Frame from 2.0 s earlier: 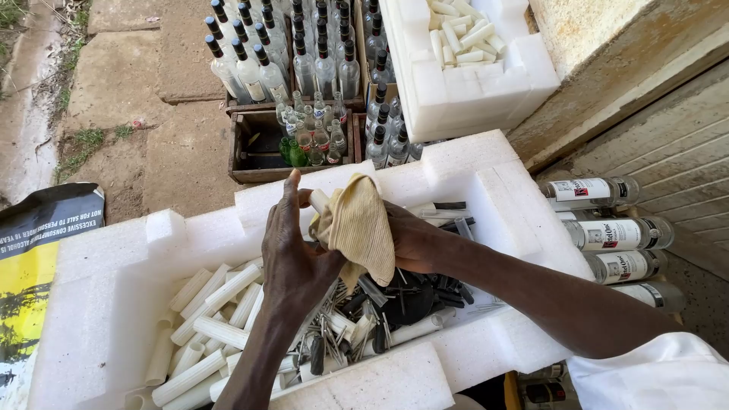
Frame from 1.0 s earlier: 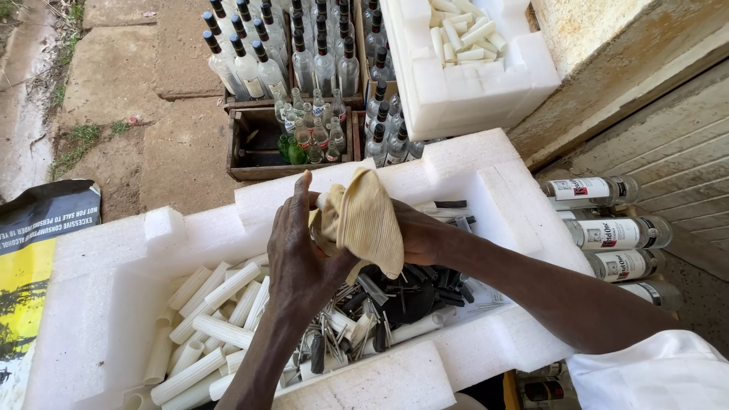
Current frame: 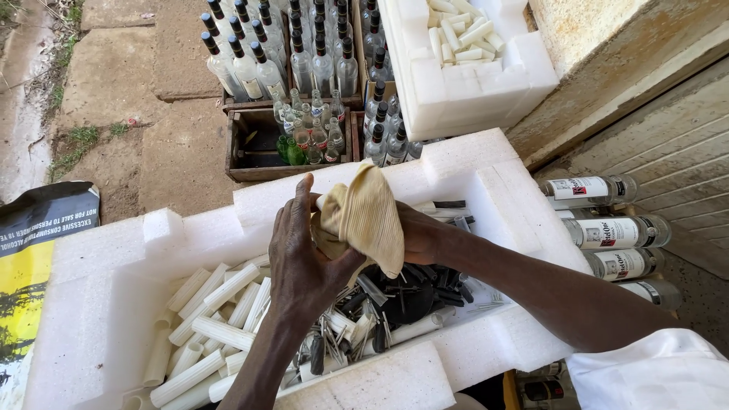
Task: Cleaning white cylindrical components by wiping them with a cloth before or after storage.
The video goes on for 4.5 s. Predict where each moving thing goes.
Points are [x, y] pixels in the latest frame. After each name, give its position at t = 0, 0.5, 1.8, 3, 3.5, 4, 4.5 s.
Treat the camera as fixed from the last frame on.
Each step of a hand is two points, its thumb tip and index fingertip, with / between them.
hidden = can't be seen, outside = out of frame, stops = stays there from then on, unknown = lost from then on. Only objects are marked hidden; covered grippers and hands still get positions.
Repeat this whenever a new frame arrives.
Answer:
beige wiping cloth: [364, 221] [367, 220] [370, 209] [367, 283] [367, 283] [367, 283] [331, 251]
white plastic tube: [322, 204] hidden [354, 235] [338, 211] [481, 76] outside hidden
left hand: [365, 244]/[307, 176] [370, 255]/[330, 180] [371, 252]/[318, 176] [355, 235]/[305, 174] [367, 263]/[347, 210] [348, 261]/[330, 219] [318, 214]/[324, 217]
right hand: [348, 236]/[332, 236] [342, 237]/[330, 243] [345, 214]/[332, 216] [356, 207]/[330, 201] [492, 76]/[487, 75] outside [327, 269]/[299, 221]

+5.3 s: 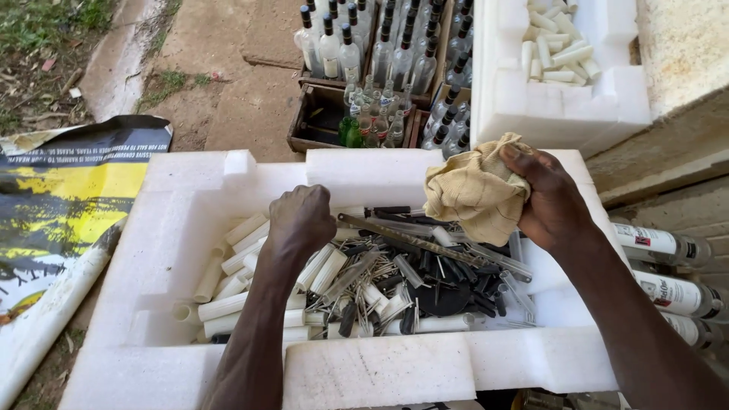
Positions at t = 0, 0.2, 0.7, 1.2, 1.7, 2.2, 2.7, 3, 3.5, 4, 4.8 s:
beige wiping cloth: [478, 191] [475, 192] [476, 190] [469, 198] [439, 247] [443, 257] [476, 200] [365, 212] [380, 207] [393, 214] [359, 225]
white ribbed plastic tube: [349, 213] [360, 212] [342, 201] [356, 183] [385, 195] [320, 165] [368, 195] [365, 204] [361, 218] [363, 214] [364, 196]
left hand: [329, 225]/[325, 216] [337, 221]/[338, 210] [324, 216]/[323, 201] [337, 182]/[338, 159] [366, 191]/[369, 172] [297, 158]/[300, 140] [357, 182]/[375, 166] [354, 179]/[367, 172] [363, 183]/[373, 180] [364, 187]/[374, 181] [358, 182]/[370, 173]
right hand: [504, 149]/[488, 156] [497, 154]/[483, 160] [490, 153]/[475, 158] [472, 183]/[471, 156] [418, 226]/[417, 221] [420, 241]/[419, 240] [486, 147]/[476, 148] [343, 272]/[341, 218] [369, 197]/[366, 174] [382, 181]/[383, 157] [349, 241]/[345, 215]

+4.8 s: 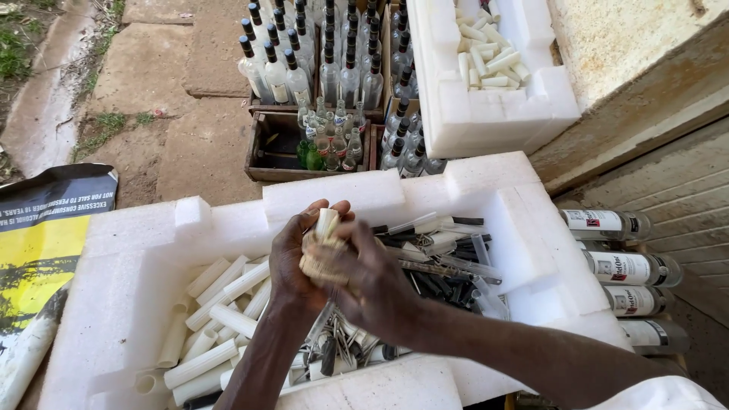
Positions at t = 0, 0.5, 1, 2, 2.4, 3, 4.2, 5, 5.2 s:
beige wiping cloth: [323, 260] [354, 247] [353, 243] [331, 278] [343, 263] [333, 272] [334, 272] [355, 250] [350, 256]
white ribbed plastic tube: [326, 225] [322, 242] [330, 248] [314, 227] [319, 247] [318, 228] [323, 225] [324, 248] [324, 240]
left hand: [317, 214]/[328, 202] [329, 213]/[334, 205] [329, 218]/[330, 221] [309, 202]/[324, 204] [321, 213]/[331, 204] [308, 205]/[325, 213] [317, 214]/[324, 207] [325, 213]/[330, 207] [326, 208]/[331, 200]
right hand: [315, 278]/[307, 253] [349, 212]/[352, 195] [343, 223]/[342, 201] [317, 282]/[320, 253] [329, 257]/[338, 233] [323, 279]/[324, 247] [320, 270]/[325, 247] [340, 234]/[346, 214] [342, 241]/[344, 229]

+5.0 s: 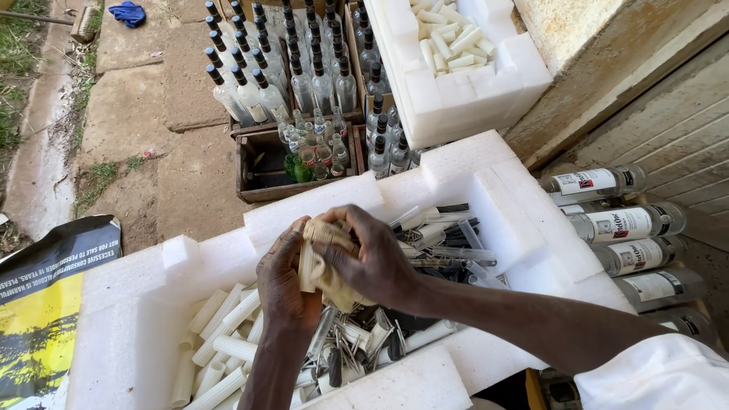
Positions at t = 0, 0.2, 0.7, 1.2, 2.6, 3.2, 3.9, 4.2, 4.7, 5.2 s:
beige wiping cloth: [334, 262] [330, 269] [327, 267] [342, 291] [336, 268] [358, 281] [337, 271] [355, 285] [370, 230] [319, 255]
white ribbed plastic tube: [308, 264] [305, 256] [311, 227] [291, 243] [302, 247] [309, 241] [306, 234] [315, 235] [301, 241] [307, 233]
left hand: [302, 229]/[307, 222] [301, 225]/[307, 215] [301, 224]/[312, 216] [272, 222]/[299, 208] [289, 222]/[332, 218] [293, 218]/[314, 218] [300, 226]/[305, 222] [308, 223]/[313, 213] [277, 221]/[297, 209] [273, 230]/[302, 219]
right hand: [315, 249]/[319, 228] [317, 257]/[320, 243] [312, 254]/[314, 232] [319, 274]/[312, 256] [296, 270]/[301, 274] [319, 251]/[329, 272] [321, 251]/[312, 220] [332, 216]/[328, 239] [351, 175]/[341, 202] [309, 274]/[296, 239]

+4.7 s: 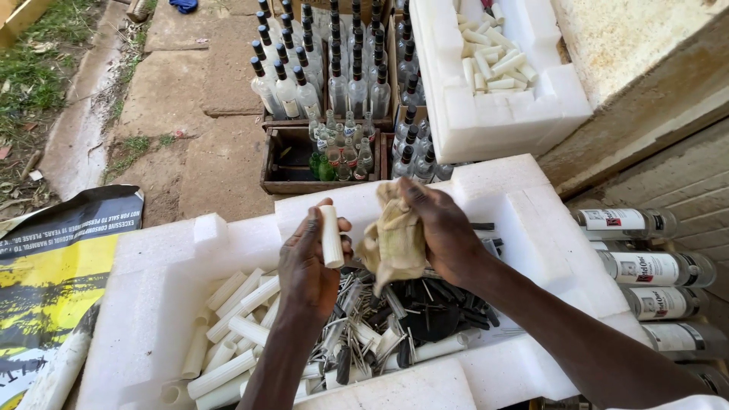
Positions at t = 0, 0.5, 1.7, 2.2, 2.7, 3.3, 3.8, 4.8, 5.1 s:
beige wiping cloth: [394, 236] [339, 253] [348, 246] [376, 320] [376, 320] [376, 320] [376, 320] [418, 252] [400, 258]
white ribbed plastic tube: [330, 236] [338, 228] [330, 271] [320, 249] [413, 154] [539, 25] hidden hidden hidden
white ribbed plastic tube: hidden hidden hidden hidden hidden hidden hidden [315, 315] [318, 299]
left hand: [311, 213]/[330, 204] [306, 221]/[334, 214] [328, 233]/[339, 234] [300, 218]/[312, 210] [330, 219]/[333, 209] [354, 272]/[341, 256] [327, 251]/[331, 256] [318, 334]/[323, 303] [311, 290]/[320, 263]
right hand: [394, 178]/[378, 203] [337, 268]/[330, 232] [336, 257]/[344, 227] [353, 264]/[342, 252] [430, 181]/[418, 140] [559, 8]/[579, 15] [415, 215]/[400, 207] [408, 208]/[389, 230] [389, 216]/[370, 235]

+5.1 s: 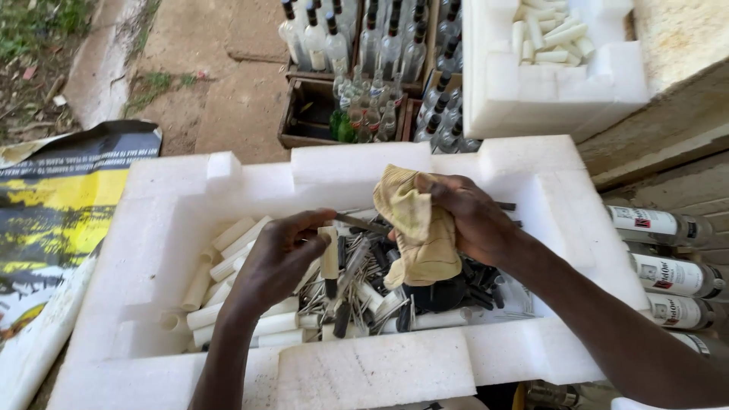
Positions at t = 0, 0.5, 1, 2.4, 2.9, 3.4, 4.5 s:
beige wiping cloth: [417, 225] [433, 209] [368, 216] [363, 232] [403, 207] [385, 234] [363, 221]
white ribbed plastic tube: [329, 253] [365, 196] [379, 189] [366, 197] [361, 212] [369, 215] [377, 200]
left hand: [323, 243]/[335, 217] [376, 173]/[389, 167] [358, 163]/[382, 174] [312, 159]/[364, 160] [317, 162]/[359, 157] [328, 160]/[368, 156] [322, 166]/[359, 158]
right hand: [416, 177]/[392, 195] [434, 167]/[423, 150] [364, 228]/[363, 183] [358, 250]/[347, 226] [398, 189]/[390, 164] [370, 240]/[358, 195] [351, 243]/[345, 205]

